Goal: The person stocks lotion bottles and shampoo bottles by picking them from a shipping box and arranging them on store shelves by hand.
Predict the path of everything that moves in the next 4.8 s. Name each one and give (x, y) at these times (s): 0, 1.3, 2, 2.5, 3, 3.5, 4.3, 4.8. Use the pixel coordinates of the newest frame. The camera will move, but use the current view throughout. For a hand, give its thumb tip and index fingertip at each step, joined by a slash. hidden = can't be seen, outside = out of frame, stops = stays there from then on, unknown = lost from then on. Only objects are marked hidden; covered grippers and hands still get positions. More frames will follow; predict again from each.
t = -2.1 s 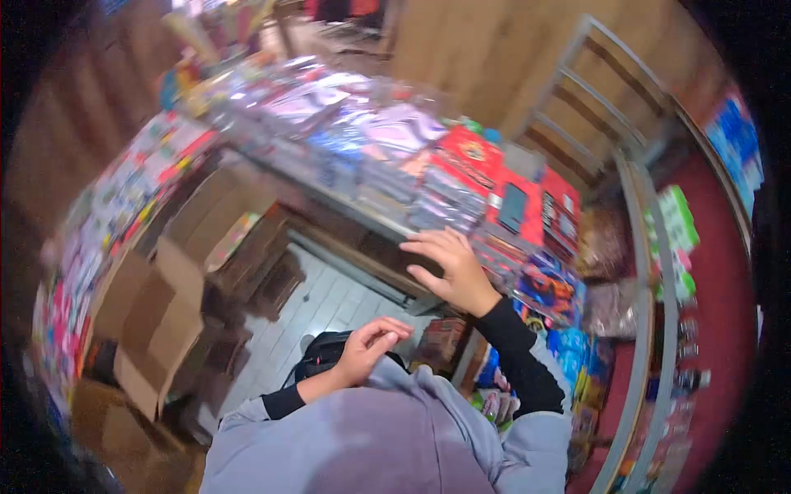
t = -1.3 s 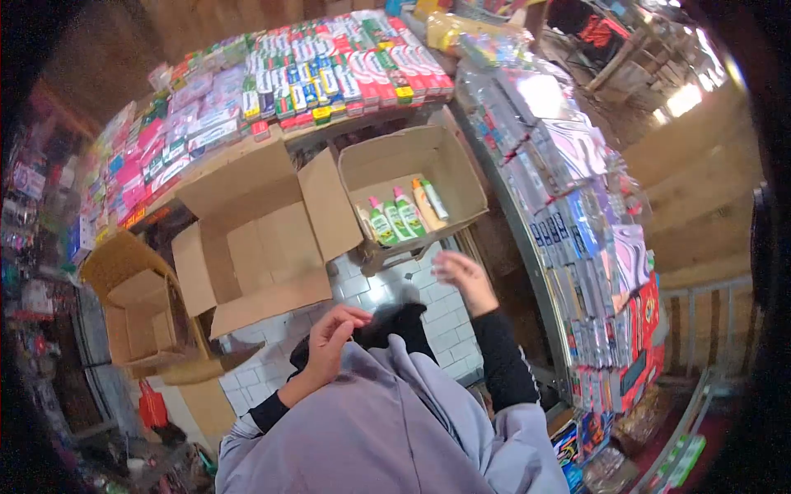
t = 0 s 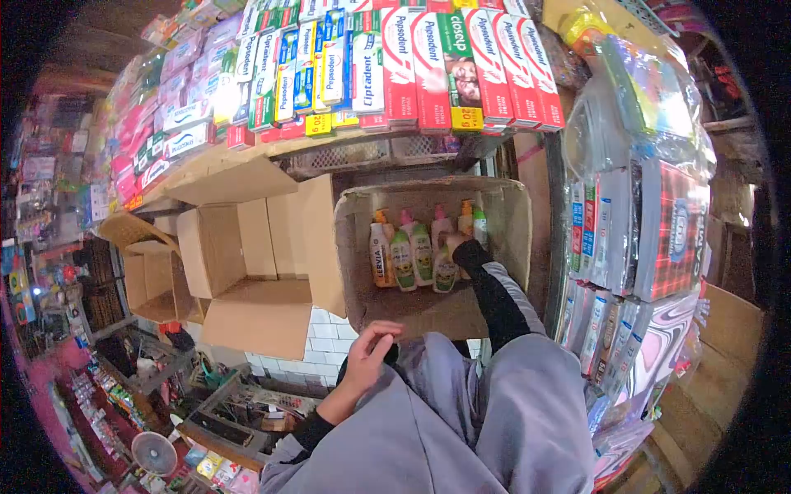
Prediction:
white Marina lotion bottle with green cap: (445, 269) (381, 342) (384, 424) outside outside outside outside outside
white Marina lotion bottle with green cap: (421, 253) (425, 267) (474, 486) outside outside hidden hidden outside
left hand: (392, 338)/(399, 333) (386, 357)/(382, 345) (363, 454)/(392, 438) outside outside unknown
right hand: (445, 255)/(444, 240) (423, 240)/(423, 232) (491, 488)/(517, 482) outside outside unknown

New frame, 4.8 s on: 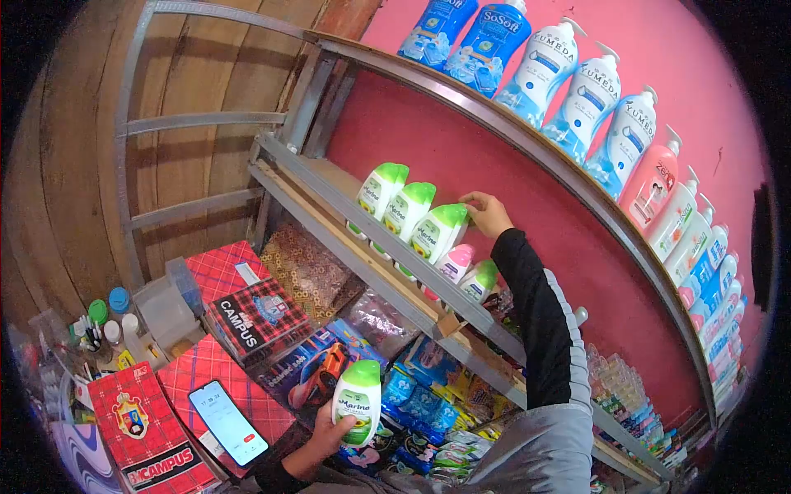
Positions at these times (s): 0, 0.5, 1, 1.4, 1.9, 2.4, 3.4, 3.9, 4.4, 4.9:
white Marina lotion bottle with green cap: (357, 404) (361, 404) (394, 411) (509, 187) (436, 181) (435, 196) (441, 209) hidden hidden hidden
left hand: (352, 417)/(357, 399) (361, 419)/(363, 403) (400, 434)/(395, 405) (373, 434)/(374, 408) (336, 447)/(343, 436) (336, 444)/(344, 436) (360, 484)/(361, 472) outside unknown
right hand: (464, 206)/(461, 202) (466, 201)/(461, 196) (424, 430)/(402, 397) (533, 204)/(542, 168) (441, 167)/(442, 158) (431, 184)/(426, 184) (501, 142)/(491, 132) outside unknown

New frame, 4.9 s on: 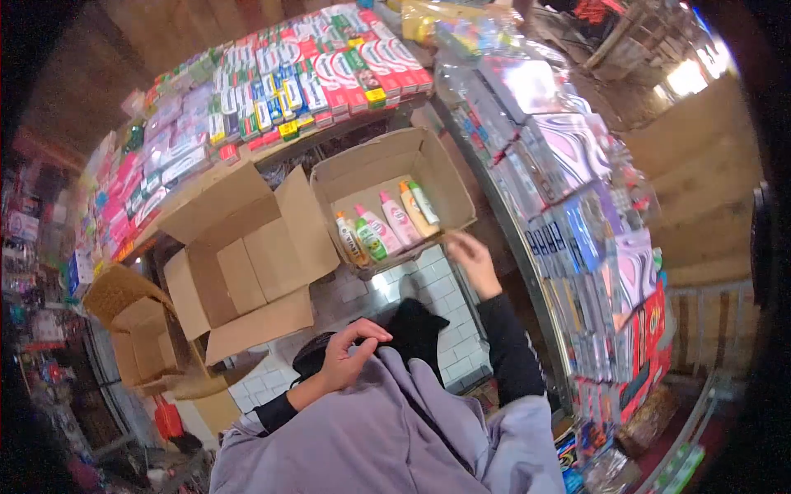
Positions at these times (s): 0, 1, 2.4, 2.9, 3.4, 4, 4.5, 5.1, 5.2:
white Marina lotion bottle with green cap: (423, 203) (403, 193) (357, 262) (495, 393) (571, 489) (582, 463) (578, 444) (591, 441) (591, 441)
white Marina lotion bottle with green cap: (370, 240) (370, 240) (429, 210) (552, 426) outside hidden hidden hidden hidden
left hand: (373, 340)/(381, 342) (381, 213)/(370, 206) (345, 263)/(370, 260) (495, 411)/(519, 401) outside (595, 465)/(585, 467) (588, 442)/(581, 443) (599, 438)/(594, 441) (599, 437)/(595, 441)
right hand: (451, 247)/(447, 235) (400, 194)/(401, 165) (445, 202)/(458, 181) (570, 441)/(604, 415) outside unknown

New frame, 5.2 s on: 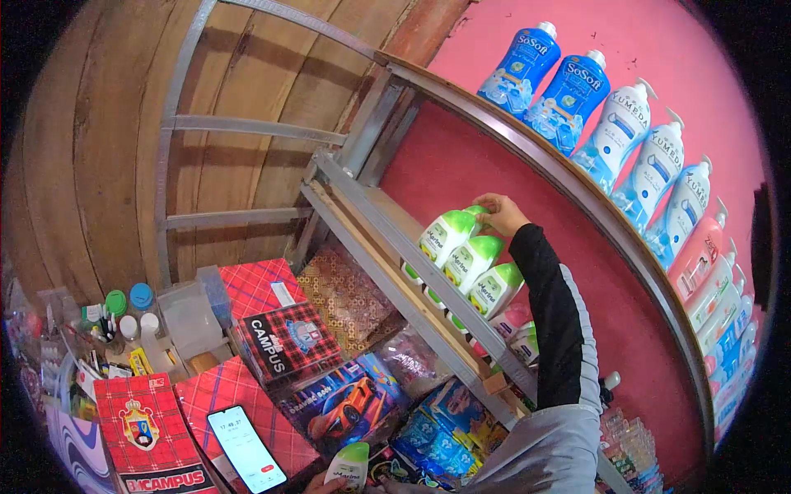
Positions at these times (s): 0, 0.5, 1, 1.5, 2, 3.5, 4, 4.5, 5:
white Marina lotion bottle with green cap: (347, 471) (345, 469) (376, 474) (425, 471) (574, 263) (518, 270) hidden hidden hidden
left hand: (340, 478)/(348, 472) (339, 475)/(345, 468) (365, 475)/(369, 460) (377, 488)/(386, 457) (372, 486)/(380, 474) (370, 492)/(377, 480) outside unknown
right hand: (476, 217)/(472, 203) (475, 221)/(467, 203) (409, 466)/(385, 446) (447, 454)/(426, 435) (588, 257)/(594, 239) (539, 257)/(529, 243) (641, 384)/(645, 360) unknown

